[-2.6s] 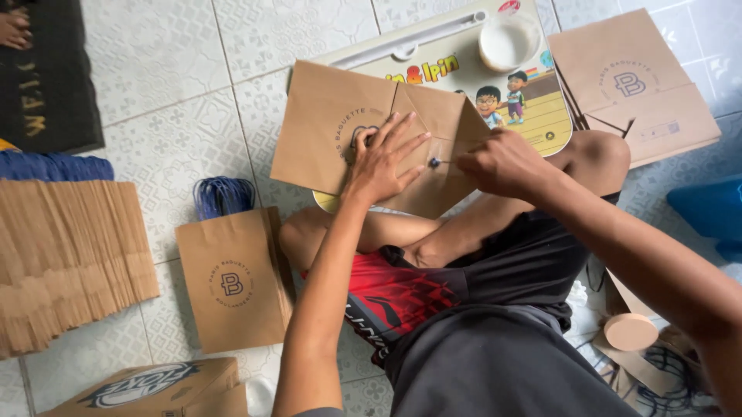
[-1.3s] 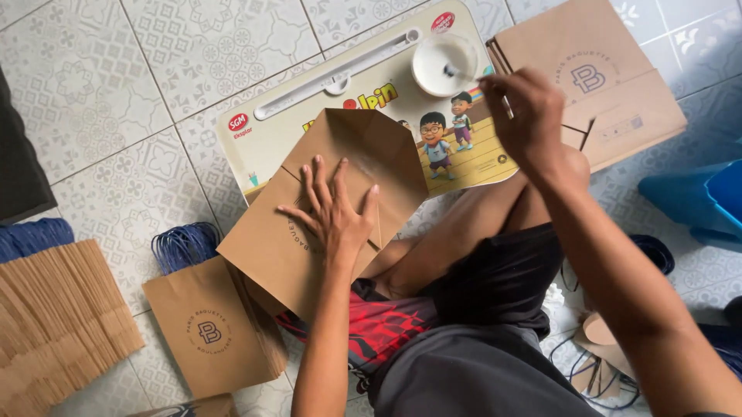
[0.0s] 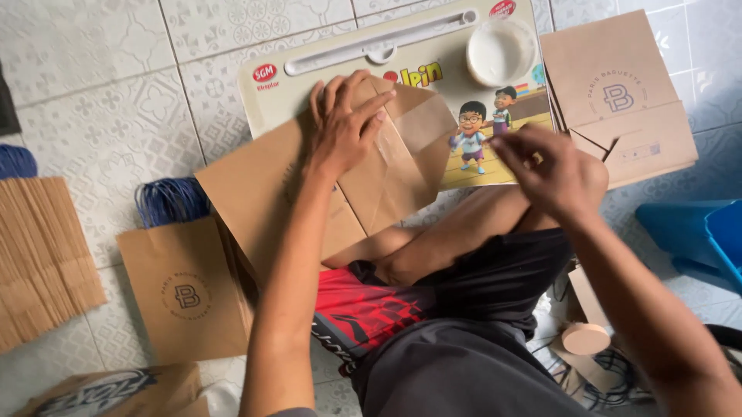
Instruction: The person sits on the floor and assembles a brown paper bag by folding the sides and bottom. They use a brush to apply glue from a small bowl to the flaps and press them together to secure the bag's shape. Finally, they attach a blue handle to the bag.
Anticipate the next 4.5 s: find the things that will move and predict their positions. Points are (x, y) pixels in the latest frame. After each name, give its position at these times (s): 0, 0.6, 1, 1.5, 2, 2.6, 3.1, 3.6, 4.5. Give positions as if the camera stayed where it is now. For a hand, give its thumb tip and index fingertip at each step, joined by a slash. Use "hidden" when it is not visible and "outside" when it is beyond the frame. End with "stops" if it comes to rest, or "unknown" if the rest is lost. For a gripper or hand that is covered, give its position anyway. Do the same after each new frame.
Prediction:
brown paper bag with folded bottom flaps: (328, 176) (311, 159) (316, 152) (322, 153) (325, 154) (350, 123) stops
small glue brush with blue tip: (475, 140) (444, 172) (445, 169) (480, 143) (517, 56) (425, 136) (431, 148) (435, 134) (420, 108)
left hand: (382, 113)/(393, 95) (418, 234)/(412, 227) (411, 192)/(425, 196) (411, 198)/(423, 204) (408, 209)/(419, 214) (407, 160)/(388, 133) (414, 163)/(391, 135) (411, 163)/(390, 134) (412, 159)/(386, 132)
right hand: (493, 150)/(494, 140) (458, 181)/(459, 174) (459, 180)/(458, 172) (491, 148)/(492, 149) (535, 56)/(538, 51) (433, 138)/(444, 143) (438, 147)/(461, 160) (443, 131)/(459, 148) (423, 102)/(429, 108)

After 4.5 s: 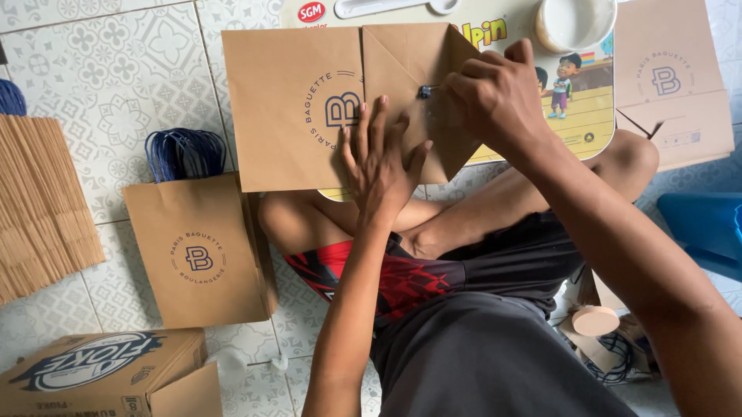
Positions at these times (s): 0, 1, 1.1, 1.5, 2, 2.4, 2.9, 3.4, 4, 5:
brown paper bag with folded bottom flaps: (362, 107) (359, 116) (357, 114) (365, 104) (365, 102) (366, 107) (343, 127) (350, 151) (363, 141) (365, 147)
small glue brush with blue tip: (439, 89) (451, 85) (456, 91) (442, 111) (464, 118) (466, 91) (457, 116) (548, 9) outside outside
left hand: (430, 144)/(403, 115) (426, 150)/(401, 119) (423, 147)/(401, 118) (433, 137)/(406, 110) (429, 140)/(409, 108) (431, 143)/(408, 113) (432, 192)/(439, 195) (445, 181)/(451, 181) (446, 186)/(449, 190) (433, 190)/(436, 178)
right hand: (443, 82)/(450, 88) (467, 80)/(465, 84) (466, 89)/(459, 87) (446, 128)/(450, 113) (468, 110)/(473, 113) (480, 84)/(486, 95) (474, 113)/(472, 107) (573, 15)/(576, 11) outside outside

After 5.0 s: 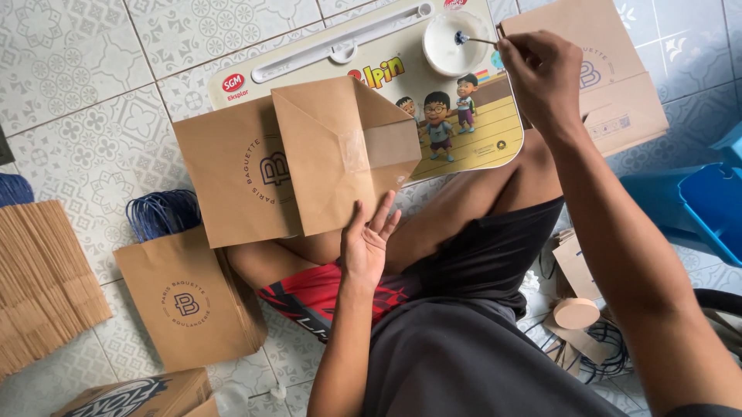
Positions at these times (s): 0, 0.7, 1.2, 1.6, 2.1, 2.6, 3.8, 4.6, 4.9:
brown paper bag with folded bottom flaps: (294, 162) (285, 151) (275, 145) (280, 140) (277, 142) (283, 135) (273, 142) stops
small glue brush with blue tip: (480, 41) (396, 194) (380, 203) (369, 208) (377, 198) (370, 210) (392, 182) (397, 183) (408, 178)
left hand: (359, 207)/(366, 195) (350, 198)/(367, 218) (340, 204)/(352, 193) (343, 205)/(348, 190) (340, 200)/(349, 186) (343, 201)/(354, 192) (334, 198)/(341, 183) (334, 193)/(347, 181) (336, 193)/(348, 181)
right hand: (501, 46)/(500, 41) (413, 205)/(410, 200) (393, 215)/(391, 212) (382, 216)/(380, 215) (394, 207)/(391, 208) (380, 221)/(382, 218) (410, 196)/(403, 191) (401, 198)/(403, 195) (417, 192)/(417, 188)

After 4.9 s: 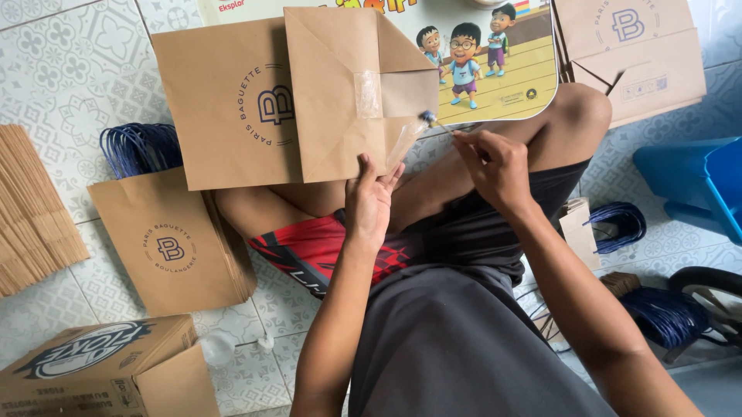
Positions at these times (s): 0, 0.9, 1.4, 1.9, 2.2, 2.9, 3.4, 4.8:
brown paper bag with folded bottom flaps: (296, 100) (302, 101) (298, 103) (299, 97) (298, 93) (328, 66) (399, 10) (340, 33)
small glue brush with blue tip: (445, 127) (416, 151) (447, 128) (417, 152) (408, 162) (496, 88) (637, 8) outside
left hand: (364, 153)/(374, 141) (368, 154)/(373, 147) (366, 156)/(371, 149) (369, 151)/(376, 145) (370, 155)/(378, 148) (363, 145)/(374, 148) (359, 87)/(335, 115) (364, 84)/(363, 70)
right hand: (456, 143)/(456, 138) (438, 162)/(429, 159) (468, 143)/(461, 139) (436, 166)/(432, 162) (426, 177)/(423, 170) (515, 103)/(512, 98) (651, 29)/(660, 19) outside

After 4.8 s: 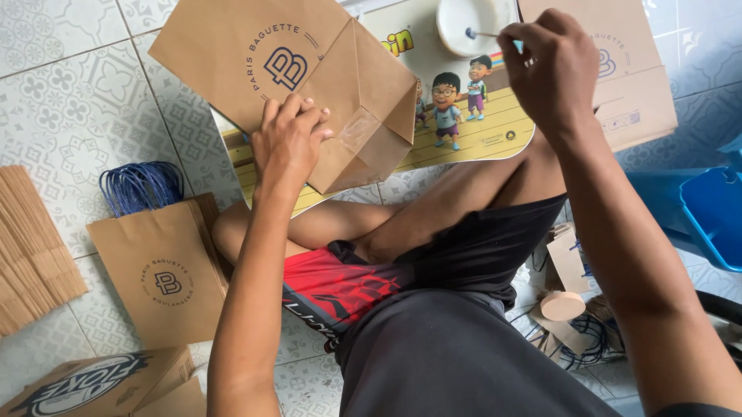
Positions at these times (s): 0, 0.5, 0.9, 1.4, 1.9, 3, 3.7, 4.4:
brown paper bag with folded bottom flaps: (301, 83) (310, 78) (319, 82) (319, 78) (321, 70) (323, 71) (327, 67) (326, 103)
small glue brush with blue tip: (487, 35) (428, 153) (418, 181) (429, 174) (423, 181) (426, 183) (420, 190) (463, 153)
left hand: (325, 130)/(324, 117) (399, 148)/(369, 60) (397, 149)/(389, 68) (398, 147)/(385, 67) (401, 142)/(388, 62) (399, 143)/(389, 62) (396, 146)/(391, 63) (386, 248)/(382, 241)
right hand: (507, 31)/(507, 27) (450, 162)/(451, 152) (433, 189)/(435, 184) (447, 181)/(448, 181) (439, 189)/(445, 192) (442, 198)/(439, 194) (438, 202)/(434, 195) (491, 165)/(480, 165)

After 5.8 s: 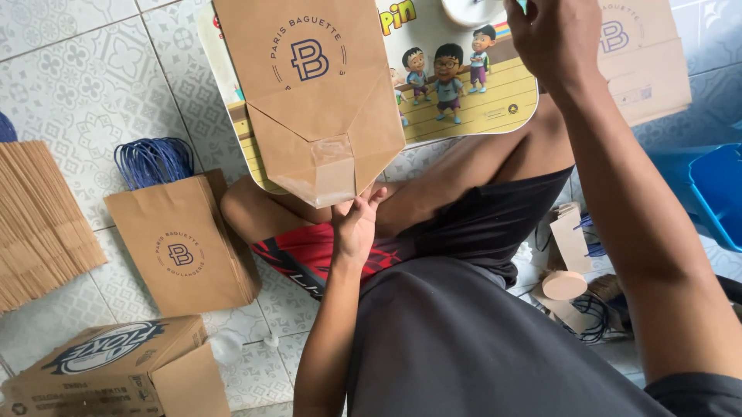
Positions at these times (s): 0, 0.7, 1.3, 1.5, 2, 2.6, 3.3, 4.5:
brown paper bag with folded bottom flaps: (313, 83) (324, 78) (342, 80) (345, 83) (346, 81) (346, 80) (340, 72) (349, 71)
small glue brush with blue tip: (494, 3) (455, 85) (423, 155) (405, 168) (406, 159) (405, 162) (426, 146) (418, 163)
left hand: (361, 200)/(352, 164) (369, 202)/(360, 166) (387, 198)/(364, 153) (392, 200)/(374, 159) (388, 208)/(373, 170) (383, 210)/(369, 175) (383, 206)/(365, 169) (389, 205)/(374, 173)
right hand: outside outside/(531, 2) (441, 162)/(438, 154) (423, 170)/(422, 166) (428, 164)/(427, 161) (425, 169)/(420, 167) (443, 150)/(445, 148) (438, 169)/(431, 170)

